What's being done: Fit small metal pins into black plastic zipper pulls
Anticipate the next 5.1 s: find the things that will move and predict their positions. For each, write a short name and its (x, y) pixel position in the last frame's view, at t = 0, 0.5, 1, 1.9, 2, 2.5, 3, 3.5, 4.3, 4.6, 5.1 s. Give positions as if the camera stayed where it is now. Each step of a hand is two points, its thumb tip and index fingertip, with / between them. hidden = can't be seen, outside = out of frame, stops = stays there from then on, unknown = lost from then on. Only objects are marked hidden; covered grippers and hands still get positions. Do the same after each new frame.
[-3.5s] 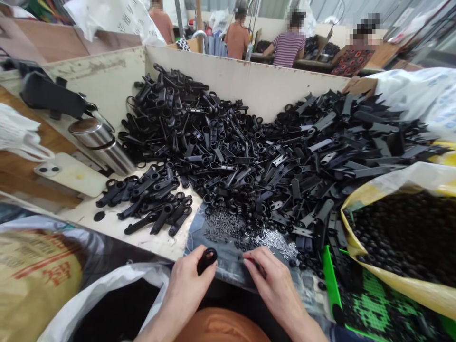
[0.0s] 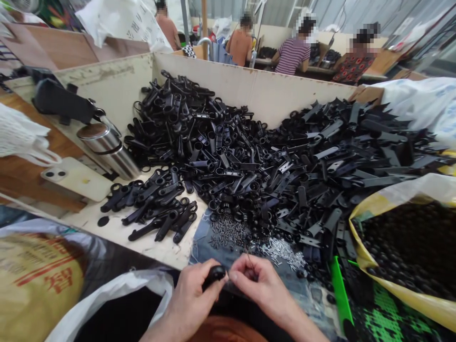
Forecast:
black plastic zipper pull: (213, 276) (205, 279) (208, 272) (216, 269) (217, 268) (226, 276) (229, 286) (231, 273) (221, 266) stops
left hand: (227, 274)/(221, 287) (224, 272)/(218, 282) (229, 266)/(221, 276) (236, 266)/(232, 274) (236, 265)/(232, 273) (243, 272)/(238, 273) (244, 293)/(241, 277) (235, 288)/(242, 275) (228, 265)/(229, 272) stops
right hand: (231, 273)/(232, 282) (258, 254)/(252, 255) (247, 266)/(243, 272) (236, 269)/(234, 273) (238, 269)/(235, 273) (247, 270)/(243, 268) (243, 280)/(238, 277) (242, 276)/(237, 287) (253, 288)/(232, 269) (244, 282)/(227, 269) (243, 279)/(228, 269)

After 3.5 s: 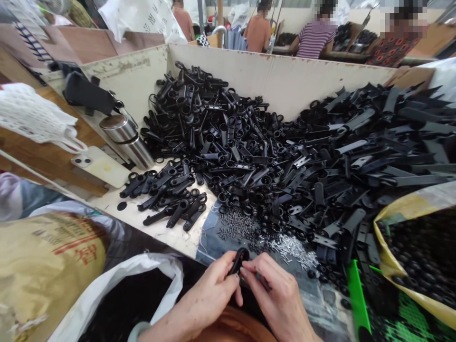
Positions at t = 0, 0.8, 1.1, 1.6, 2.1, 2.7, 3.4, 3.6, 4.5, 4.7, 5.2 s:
black plastic zipper pull: (238, 263) (228, 256) (229, 255) (228, 256) (226, 257) (230, 257) stops
left hand: (242, 277)/(249, 266) (235, 255)/(236, 263) (234, 257)/(235, 267) (235, 255)/(235, 265) (235, 257)/(234, 253) (235, 258)/(236, 258) (236, 254)/(237, 257) (234, 253)/(233, 251) (235, 253)/(234, 252) (235, 253)/(234, 251) (241, 258)/(234, 254)
right hand: (249, 267)/(243, 277) (260, 280)/(239, 259) (251, 273)/(234, 259) (250, 270)/(235, 259) (242, 273)/(236, 260) (252, 272)/(239, 261) (248, 270)/(234, 259) (248, 264)/(234, 258) (246, 265)/(235, 257) (244, 262)/(236, 258) (232, 272)/(232, 270)

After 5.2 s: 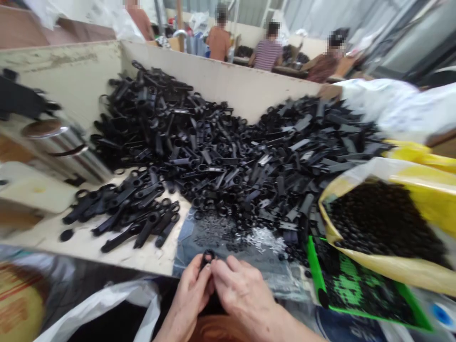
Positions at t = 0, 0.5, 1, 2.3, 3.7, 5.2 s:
black plastic zipper pull: (207, 261) (208, 255) (209, 248) (215, 255) (216, 261) hidden
right hand: (210, 279)/(209, 277) (289, 237)/(281, 234) (286, 218)/(279, 216) (220, 254)/(215, 250) (215, 262)/(220, 273) (215, 264)/(227, 248)

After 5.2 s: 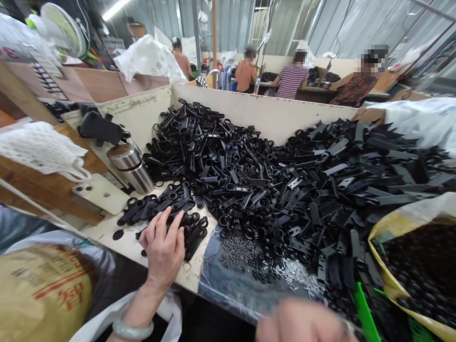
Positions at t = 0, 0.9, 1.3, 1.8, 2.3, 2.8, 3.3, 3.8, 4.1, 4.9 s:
black plastic zipper pull: hidden (229, 199) (239, 251) (246, 287) (248, 311) (251, 320) (236, 294) (229, 308) (228, 309) (224, 297)
left hand: (180, 227)/(183, 213) (229, 198)/(232, 195) (248, 246)/(250, 233) (253, 262)/(258, 277) (253, 281)/(257, 290) (269, 324)/(280, 329) (237, 305)/(239, 273) (245, 310)/(239, 294) (243, 303)/(232, 288) (232, 298)/(229, 294)
right hand: (254, 291)/(264, 275) (263, 215)/(258, 218) (265, 240)/(259, 241) (267, 270)/(259, 271) (270, 290)/(257, 297) (278, 314)/(260, 301) (246, 284)/(239, 279) (240, 281)/(229, 278) (237, 290)/(230, 278) (248, 300)/(241, 285)

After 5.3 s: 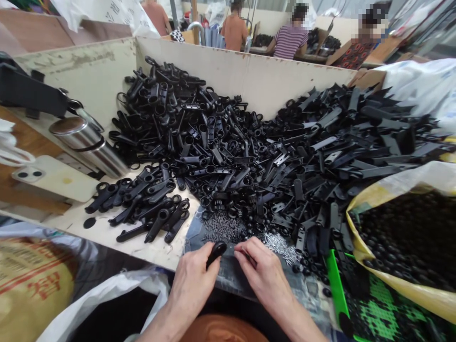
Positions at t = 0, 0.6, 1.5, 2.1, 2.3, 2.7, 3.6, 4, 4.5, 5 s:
black plastic zipper pull: (215, 254) (193, 253) (205, 261) (220, 269) (223, 271) (223, 270) (220, 274) (217, 271) (214, 269) (216, 268)
small metal pin: hidden hidden (222, 264) (236, 267) (240, 266) (235, 271) (224, 281) (223, 278) (223, 275) (222, 272)
left hand: (215, 255)/(220, 261) (210, 248)/(206, 264) (225, 260)/(222, 267) (235, 263)/(220, 274) (239, 265)/(226, 274) (230, 288)/(219, 260) (221, 282)/(228, 287) (225, 272)/(227, 277) (221, 268)/(224, 273) (221, 271)/(223, 275)
right hand: (238, 249)/(233, 255) (229, 245)/(226, 252) (227, 265)/(221, 270) (242, 269)/(237, 270) (246, 267)/(242, 270) (237, 268)/(235, 271) (231, 279)/(224, 289) (231, 288)/(219, 285) (248, 281)/(227, 268) (235, 280)/(224, 275)

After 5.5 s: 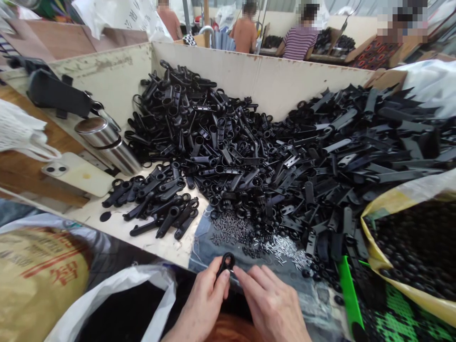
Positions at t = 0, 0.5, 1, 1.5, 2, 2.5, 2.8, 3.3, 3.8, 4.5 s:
black plastic zipper pull: (225, 266) (224, 266) (223, 262) (221, 241) (233, 248) (227, 246) (228, 246) (233, 246) (232, 254) (229, 258)
flat black plastic cover: hidden hidden hidden (280, 210) (260, 225) (233, 244) (235, 251) (237, 250) hidden hidden
left hand: (232, 270)/(232, 272) (230, 267)/(232, 271) (232, 266)/(231, 265) (230, 240)/(228, 234) (234, 241)/(238, 232) (232, 240)/(233, 229) (233, 244)/(235, 230) (237, 243)/(240, 235) (229, 259)/(220, 225) (222, 264)/(230, 261)
right hand: (248, 280)/(234, 268) (246, 283)/(235, 267) (237, 277)/(231, 270) (277, 207)/(281, 222) (273, 237)/(268, 245) (242, 250)/(237, 245) (246, 260)/(238, 246) (242, 255)/(234, 244) (232, 253)/(233, 251) (231, 257)/(231, 261)

